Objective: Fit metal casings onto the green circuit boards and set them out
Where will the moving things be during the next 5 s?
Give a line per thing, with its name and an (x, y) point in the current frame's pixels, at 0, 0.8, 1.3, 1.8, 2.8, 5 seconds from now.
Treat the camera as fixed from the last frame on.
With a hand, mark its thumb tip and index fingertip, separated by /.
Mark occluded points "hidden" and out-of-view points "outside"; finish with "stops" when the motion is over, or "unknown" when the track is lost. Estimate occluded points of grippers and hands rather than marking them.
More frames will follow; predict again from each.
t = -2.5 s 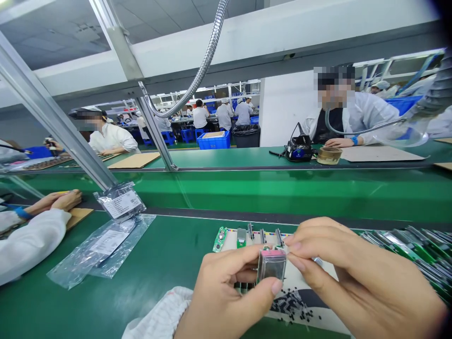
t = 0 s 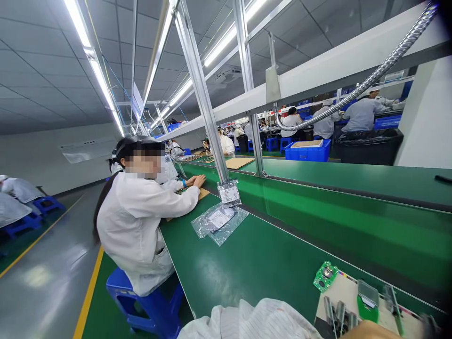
green circuit board with metal casing: (368, 300) (368, 300) (368, 300) (367, 290) (366, 281) (367, 288)

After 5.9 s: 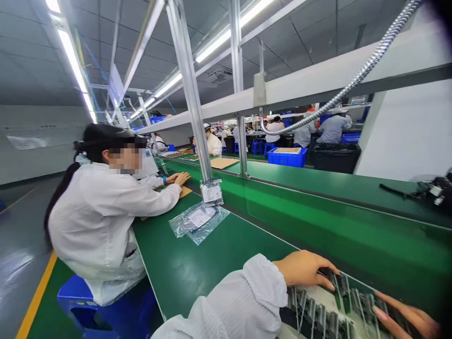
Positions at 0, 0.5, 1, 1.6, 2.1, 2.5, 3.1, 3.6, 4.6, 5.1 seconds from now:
green circuit board with metal casing: hidden hidden hidden hidden hidden (295, 260) (302, 250) (305, 253) (323, 259) hidden
green circuit board with metal casing: (333, 285) (344, 277) (344, 277) (346, 275) (347, 271) (344, 270) (344, 270) (344, 270) hidden hidden
left hand: (338, 293)/(340, 275) (339, 277)/(340, 266) (337, 277)/(339, 264) (337, 277)/(338, 262) (331, 274)/(336, 258) (308, 261)/(307, 252) (307, 246)/(316, 250) (318, 246)/(315, 245) (333, 261)/(330, 256) (327, 244)/(326, 244)

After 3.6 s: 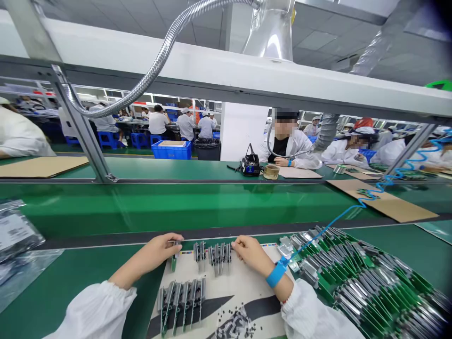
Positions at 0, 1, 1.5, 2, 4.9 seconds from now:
green circuit board with metal casing: (174, 254) (191, 249) hidden hidden hidden
left hand: (184, 241)/(185, 239) (197, 246)/(197, 241) (192, 233)/(195, 232) (189, 229)/(191, 229) (179, 237)/(178, 241)
right hand: (229, 242)/(231, 244) (201, 250)/(212, 231) (198, 245)/(208, 234) unknown

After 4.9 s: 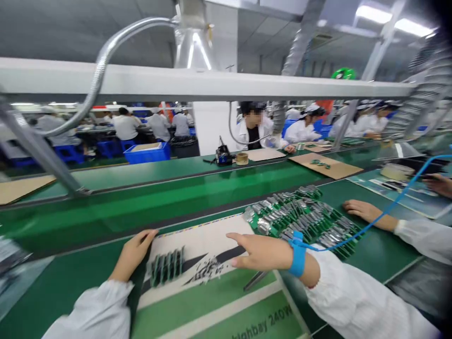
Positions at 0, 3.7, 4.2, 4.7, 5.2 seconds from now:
green circuit board with metal casing: hidden (234, 238) (235, 237) (247, 231) (272, 237)
left hand: (156, 231)/(157, 236) (148, 251)/(146, 256) stops
right hand: (231, 267)/(226, 235) (302, 196)/(301, 190) (239, 242)/(239, 235) (258, 229)/(254, 233) (286, 245)/(282, 251)

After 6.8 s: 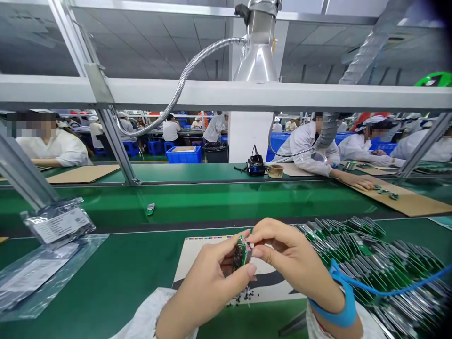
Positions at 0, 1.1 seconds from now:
green circuit board with metal casing: (243, 254) (259, 274)
left hand: (258, 263)/(261, 235) (276, 297)/(284, 256)
right hand: (254, 243)/(249, 244) (276, 272)/(275, 282)

